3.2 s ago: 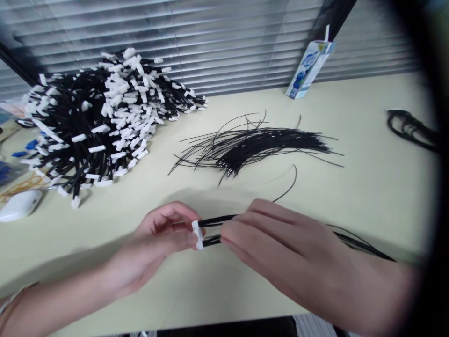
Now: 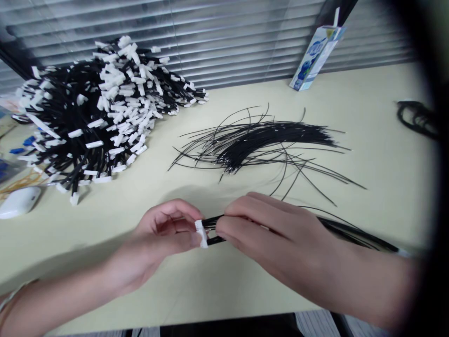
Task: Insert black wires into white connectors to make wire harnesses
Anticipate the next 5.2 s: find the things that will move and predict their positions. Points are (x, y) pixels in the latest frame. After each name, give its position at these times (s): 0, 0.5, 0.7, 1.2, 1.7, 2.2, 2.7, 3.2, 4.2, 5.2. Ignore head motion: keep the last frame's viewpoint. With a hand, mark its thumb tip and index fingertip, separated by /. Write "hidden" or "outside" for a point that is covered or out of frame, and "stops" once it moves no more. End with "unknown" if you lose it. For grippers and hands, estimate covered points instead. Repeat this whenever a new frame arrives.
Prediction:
white connector with black wire harness: (201, 234) (201, 233) (201, 233) (204, 237) (203, 240) (204, 238) (199, 229) (195, 224) (195, 223) (200, 229)
thin black wire: (284, 198) (294, 201) (294, 202) (296, 205) (297, 200) hidden hidden hidden hidden hidden
thin black wire: hidden hidden hidden hidden hidden (248, 157) (258, 148) (249, 183) (216, 218) (211, 224)
left hand: (204, 234)/(201, 220) (203, 234)/(200, 220) (203, 235)/(200, 222) (206, 242)/(200, 226) (205, 241)/(199, 227) (206, 239)/(201, 227) (201, 228)/(199, 218) (193, 224)/(193, 211) (193, 223)/(193, 210) (198, 228)/(197, 216)
right hand: (250, 226)/(229, 242) (241, 233)/(226, 234) (237, 233)/(226, 236) (234, 256)/(222, 249) (223, 235)/(221, 242) (242, 158)/(237, 158) (262, 151)/(254, 147) (260, 172)/(255, 183) (229, 215)/(224, 222) (228, 226)/(220, 230)

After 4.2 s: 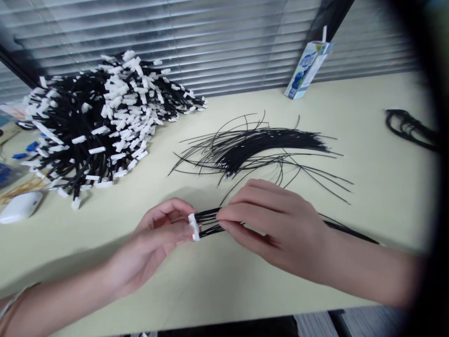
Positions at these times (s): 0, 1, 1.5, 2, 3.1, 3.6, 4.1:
white connector with black wire harness: (194, 227) (199, 232) (199, 233) (199, 233) (200, 241) stops
thin black wire: (214, 221) (210, 228) (209, 228) (208, 230) (211, 234) stops
left hand: (192, 226)/(192, 214) (198, 232)/(196, 220) (200, 232)/(198, 222) (200, 232)/(197, 220) (200, 242)/(198, 225) (199, 238)/(197, 223) (203, 242)/(199, 228)
right hand: (226, 218)/(222, 225) (226, 229)/(218, 233) (222, 228)/(220, 229) (222, 234)/(216, 223) (227, 239)/(225, 240) (233, 244)/(223, 242) (230, 244)/(218, 240)

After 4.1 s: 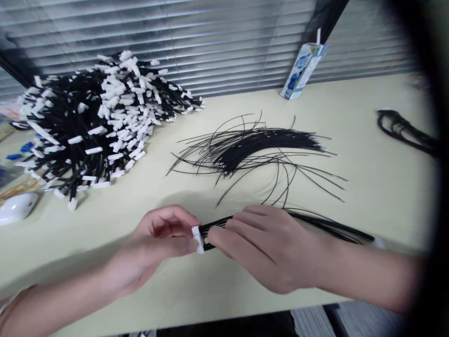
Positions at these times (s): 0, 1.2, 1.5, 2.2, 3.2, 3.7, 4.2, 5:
thin black wire: hidden (282, 113) (223, 220) (224, 219) (212, 236) stops
left hand: (200, 241)/(197, 227) (201, 238)/(197, 226) (197, 233)/(196, 222) (193, 233)/(192, 220) (196, 238)/(194, 225) stops
right hand: (227, 242)/(215, 238) (287, 121)/(280, 119) (224, 207)/(227, 212) (226, 216)/(228, 224) (223, 231)/(222, 244) (226, 232)/(228, 243) (224, 230)/(227, 243) (223, 232)/(224, 241)

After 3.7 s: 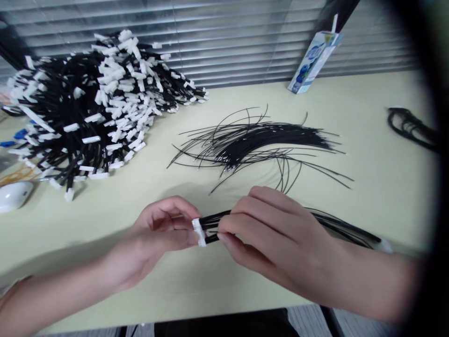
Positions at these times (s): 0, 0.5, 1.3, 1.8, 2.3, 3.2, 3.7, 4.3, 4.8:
left hand: (200, 234)/(198, 220) (200, 234)/(198, 218) (200, 235)/(195, 219) (203, 232)/(197, 216) (203, 239)/(198, 222) (202, 240)/(199, 222) (205, 240)/(201, 221) stops
right hand: (231, 228)/(232, 240) (229, 226)/(231, 240) (228, 228)/(228, 237) (229, 233)/(219, 231) (228, 229)/(225, 236) (242, 239)/(226, 244) (231, 238)/(215, 238) (206, 167)/(209, 175) (190, 158)/(189, 163)

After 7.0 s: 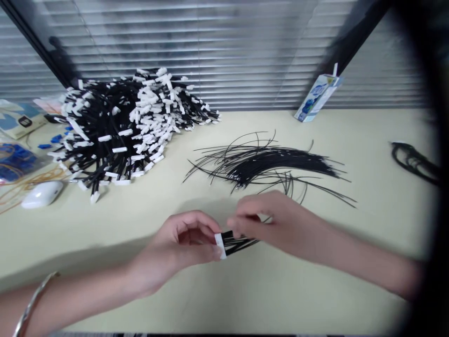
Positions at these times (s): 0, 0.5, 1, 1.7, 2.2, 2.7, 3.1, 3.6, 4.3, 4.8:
white connector with black wire harness: (220, 246) (219, 246) (218, 246) (214, 244) (208, 232) (211, 242) (210, 241) (210, 241) (213, 241) (212, 231)
thin black wire: hidden hidden (195, 165) (190, 150) (205, 249) (240, 247) (239, 245) (240, 243) (229, 238) (220, 244)
left hand: (224, 252)/(219, 235) (224, 253)/(218, 235) (222, 252)/(219, 232) (218, 247)/(215, 233) (210, 239)/(210, 222) (210, 244)/(212, 228) (210, 245)/(212, 229) (210, 243)/(214, 229) (213, 245)/(215, 228) (211, 233)/(212, 217)
right hand: (229, 218)/(236, 234) (208, 170)/(208, 172) (196, 175)/(201, 170) (198, 153)/(194, 157) (215, 237)/(210, 251) (252, 243)/(247, 255) (251, 240)/(252, 255) (250, 241)/(252, 254) (246, 232)/(239, 246) (250, 240)/(232, 260)

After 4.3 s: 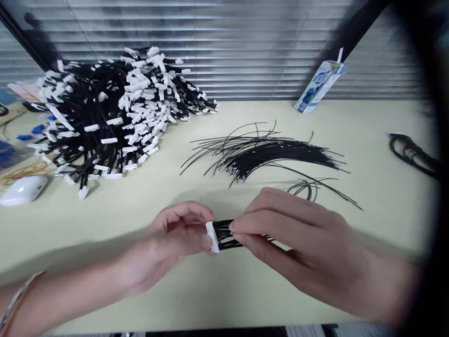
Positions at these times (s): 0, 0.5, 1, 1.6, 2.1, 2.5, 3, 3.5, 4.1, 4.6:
white connector with black wire harness: (213, 237) (211, 226) (210, 229) (210, 230) (211, 228) (212, 230) (212, 233) (213, 234) (212, 229) (212, 227)
thin black wire: (230, 233) (220, 240) (226, 231) (225, 232) (223, 232) (223, 234) (223, 236) (220, 236) (220, 221) (225, 219)
left hand: (213, 240)/(215, 222) (210, 228)/(211, 211) (209, 230)/(211, 215) (209, 231)/(211, 216) (208, 233)/(210, 214) (209, 234)/(210, 214) (212, 236)/(213, 219) (214, 236)/(213, 219) (210, 231)/(211, 214) (211, 229)/(211, 214)
right hand: (248, 226)/(241, 241) (254, 235)/(233, 257) (256, 233)/(231, 242) (263, 235)/(245, 255) (261, 242)/(258, 266) (258, 286)/(233, 260) (248, 285)/(228, 253) (242, 245)/(230, 252) (251, 219)/(225, 228) (241, 214)/(244, 236)

